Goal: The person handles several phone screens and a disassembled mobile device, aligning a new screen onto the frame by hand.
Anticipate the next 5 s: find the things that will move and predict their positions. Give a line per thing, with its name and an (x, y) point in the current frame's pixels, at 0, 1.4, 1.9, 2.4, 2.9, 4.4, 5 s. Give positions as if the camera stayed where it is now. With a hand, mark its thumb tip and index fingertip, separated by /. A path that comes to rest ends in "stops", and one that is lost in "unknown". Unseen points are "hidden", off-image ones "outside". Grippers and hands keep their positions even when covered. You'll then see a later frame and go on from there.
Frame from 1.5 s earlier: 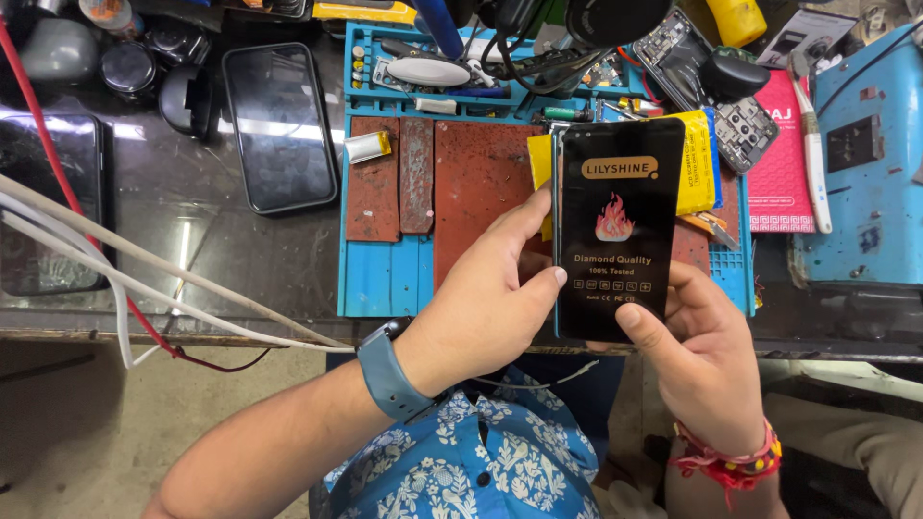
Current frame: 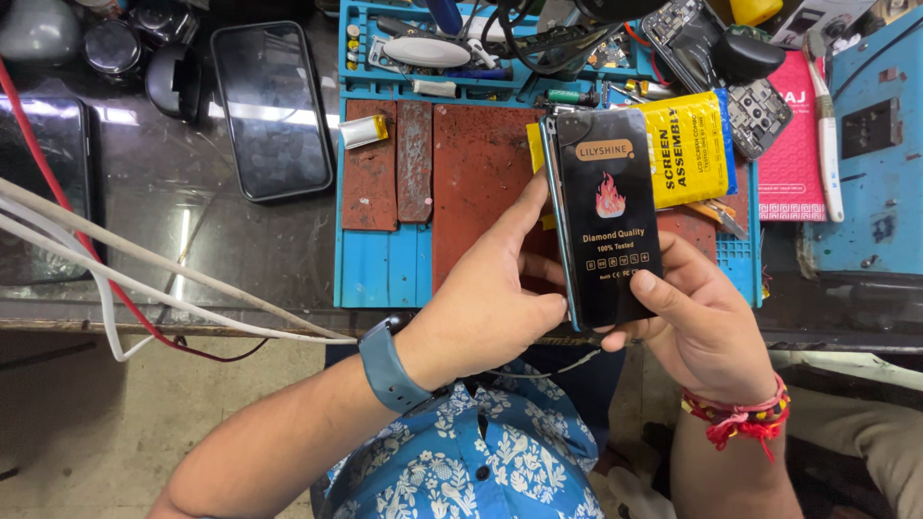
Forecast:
black Lilyshine phone screen: (607, 219) (603, 215) (637, 204) (691, 157) (724, 254) (665, 242) (665, 242)
disassembled phone frame: (560, 225) (559, 225) (571, 220) (523, 260) (515, 272) (497, 245) (484, 250)
pink RAJ envelope: (790, 141) (790, 141) (790, 141) (790, 141) (790, 141) (790, 141) (901, 87)
white toothbrush: (826, 133) (826, 133) (826, 133) (826, 133) (826, 133) (826, 133) (792, 119)
left hand: (570, 304)/(558, 161) (565, 311)/(541, 167) (561, 281)/(557, 163) (485, 286)/(500, 197) (477, 257)/(526, 217) (468, 302)/(494, 189) (461, 314)/(479, 198)
right hand: (648, 275)/(622, 246) (648, 269)/(618, 240) (676, 264)/(644, 222) (705, 213)/(690, 184) (697, 301)/(705, 267) (795, 205)/(799, 200) (870, 185)/(898, 184)

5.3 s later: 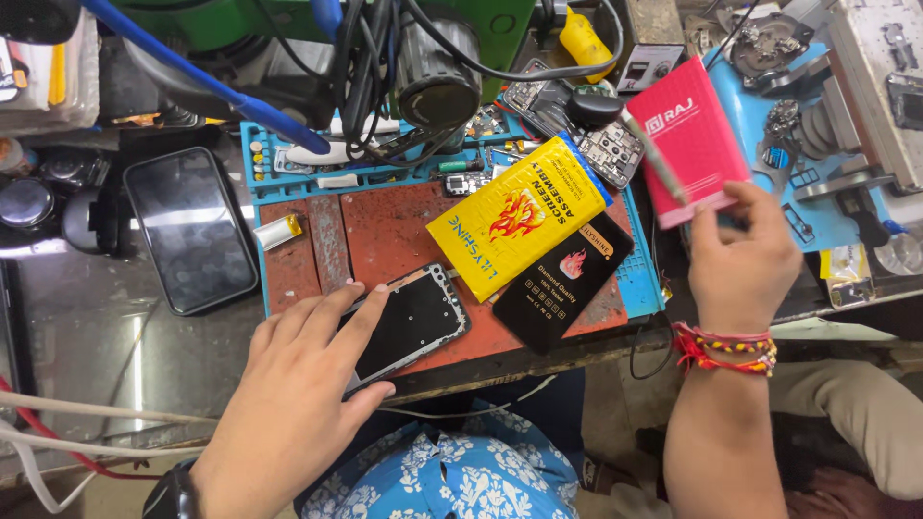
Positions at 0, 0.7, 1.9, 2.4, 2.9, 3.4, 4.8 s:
black Lilyshine phone screen: (564, 283) (564, 283) (557, 286) (518, 319) stops
disassembled phone frame: (399, 327) (396, 328) (368, 332) (368, 332) (368, 332) (368, 332) (339, 344)
black RAJ phone screen: hidden hidden hidden hidden outside (106, 394) (632, 362)
left hand: (385, 392)/(379, 286) (381, 397)/(369, 300) (328, 351)/(283, 266) (12, 100)/outside outside outside (319, 326)/(359, 284)
right hand: (706, 206)/(731, 186) (672, 251)/(685, 226) (629, 254)/(637, 220) (648, 255)/(664, 224) (716, 280)/(731, 267) (511, 493)/(491, 471) (631, 395)/(632, 314)

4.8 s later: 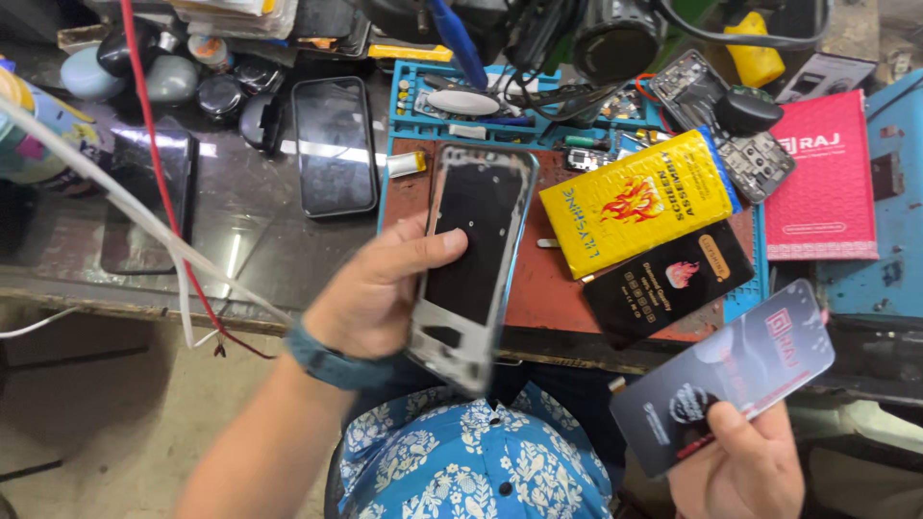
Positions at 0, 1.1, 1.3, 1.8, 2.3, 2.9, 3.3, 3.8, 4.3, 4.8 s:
disassembled phone frame: (470, 267) (507, 293) (509, 289) (516, 289) (522, 280) (548, 287) (518, 343) (478, 326) (477, 328) (466, 325)
black RAJ phone screen: (723, 378) (590, 316) (586, 314) (565, 296) (539, 273) hidden hidden hidden hidden hidden
left hand: (463, 244)/(495, 223) (483, 209)/(609, 225) (487, 209)/(616, 227) (521, 227)/(595, 233) (546, 258)/(563, 232) (501, 291)/(517, 241) (486, 381)/(542, 259) (449, 348)/(497, 242) (441, 350)/(501, 246) (440, 365)/(498, 254)
right hand: (715, 407)/(732, 333) (580, 390)/(608, 297) (580, 384)/(597, 296) (568, 361)/(582, 271) (531, 372)/(560, 292) (613, 334)/(561, 300) (602, 359)/(537, 350) (578, 404)/(586, 356) (581, 410)/(591, 358) (572, 397)/(582, 358)

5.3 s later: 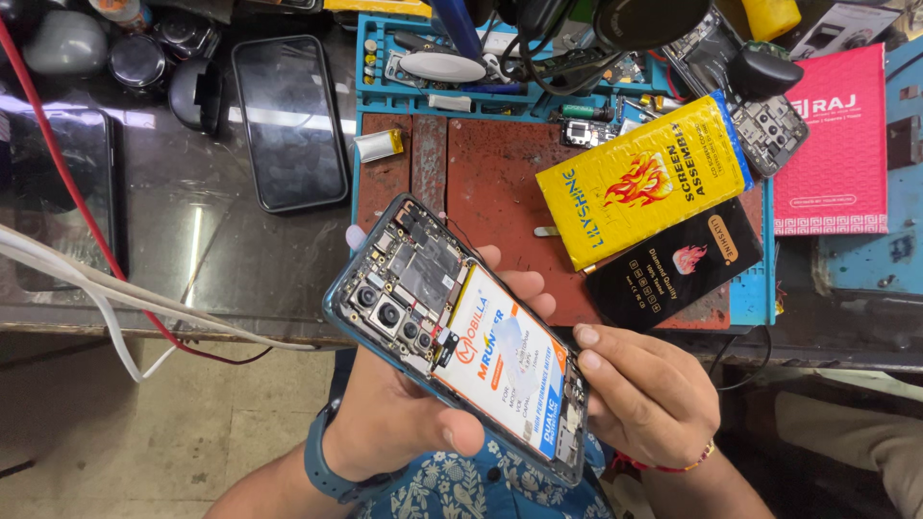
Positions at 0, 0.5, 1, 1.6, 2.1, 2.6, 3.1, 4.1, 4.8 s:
disassembled phone frame: (459, 339) (455, 341) (465, 369) (495, 444) (516, 467) (522, 471) (495, 439) (459, 356) (461, 362)
left hand: (454, 436)/(484, 251) (458, 454)/(478, 253) (468, 481)/(495, 273) (490, 494)/(536, 359) outside/(536, 398) (519, 513)/(539, 403) (443, 446)/(531, 350) (424, 411)/(486, 268) (445, 440)/(500, 286)
right hand: (577, 388)/(587, 348) (588, 379)/(584, 345) (604, 381)/(589, 360) (602, 409)/(593, 383) (596, 415)/(593, 399) (603, 412)/(596, 399) (598, 406)/(594, 382) (584, 392)/(597, 381) (585, 391)/(592, 382)

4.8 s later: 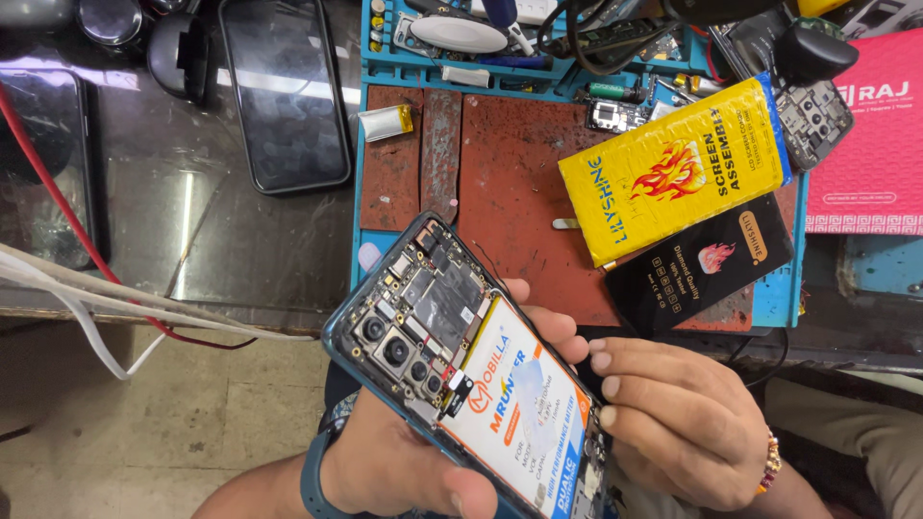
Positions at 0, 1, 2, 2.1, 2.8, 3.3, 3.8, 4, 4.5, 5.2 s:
disassembled phone frame: (469, 375) (531, 365) (552, 367) (549, 371) (543, 339) (528, 336) (506, 342) (490, 327) (496, 340) (509, 350)
black RAJ phone screen: hidden hidden hidden hidden hidden (528, 336) (506, 342) (492, 326) (498, 338) (511, 350)
left hand: (456, 496)/(514, 288) (555, 482)/(557, 300) (576, 492)/(574, 296) (569, 489)/(580, 316) (577, 446)/(550, 279) (391, 249)/(558, 253) (367, 239)/(551, 276) (349, 228)/(529, 245) (365, 237)/(545, 245) (390, 235)/(561, 274)
right hand: (602, 405)/(613, 400) outside/(558, 389) (545, 464)/(579, 392) (546, 457)/(576, 391) (558, 407)/(579, 362) (586, 367)/(563, 318) (594, 357)/(536, 327) (609, 360)/(538, 353) (569, 366)/(519, 361) (546, 367)/(515, 356)

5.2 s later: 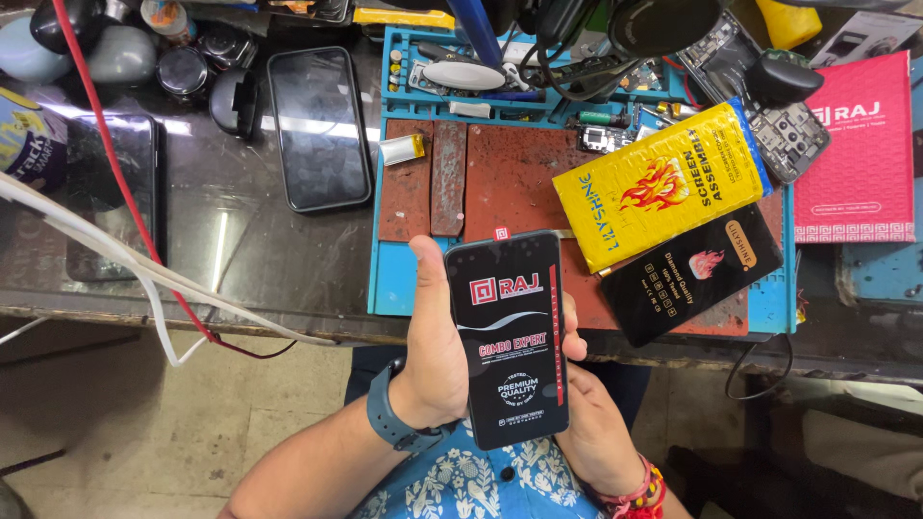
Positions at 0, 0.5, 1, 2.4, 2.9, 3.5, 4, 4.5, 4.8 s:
left hand: (406, 241)/(552, 273) (409, 241)/(555, 277) (410, 239)/(555, 276) (411, 241)/(554, 275) (411, 241)/(555, 277) (410, 244)/(555, 277) (418, 248)/(561, 275) (418, 249)/(558, 279) (430, 251)/(560, 272)
right hand: (552, 375)/(522, 365) (546, 380)/(520, 368) (547, 379)/(521, 368) (544, 381)/(520, 371) (542, 382)/(521, 374) (597, 388)/(522, 379) (571, 409)/(530, 379) (561, 401)/(529, 376) (562, 404)/(533, 374)

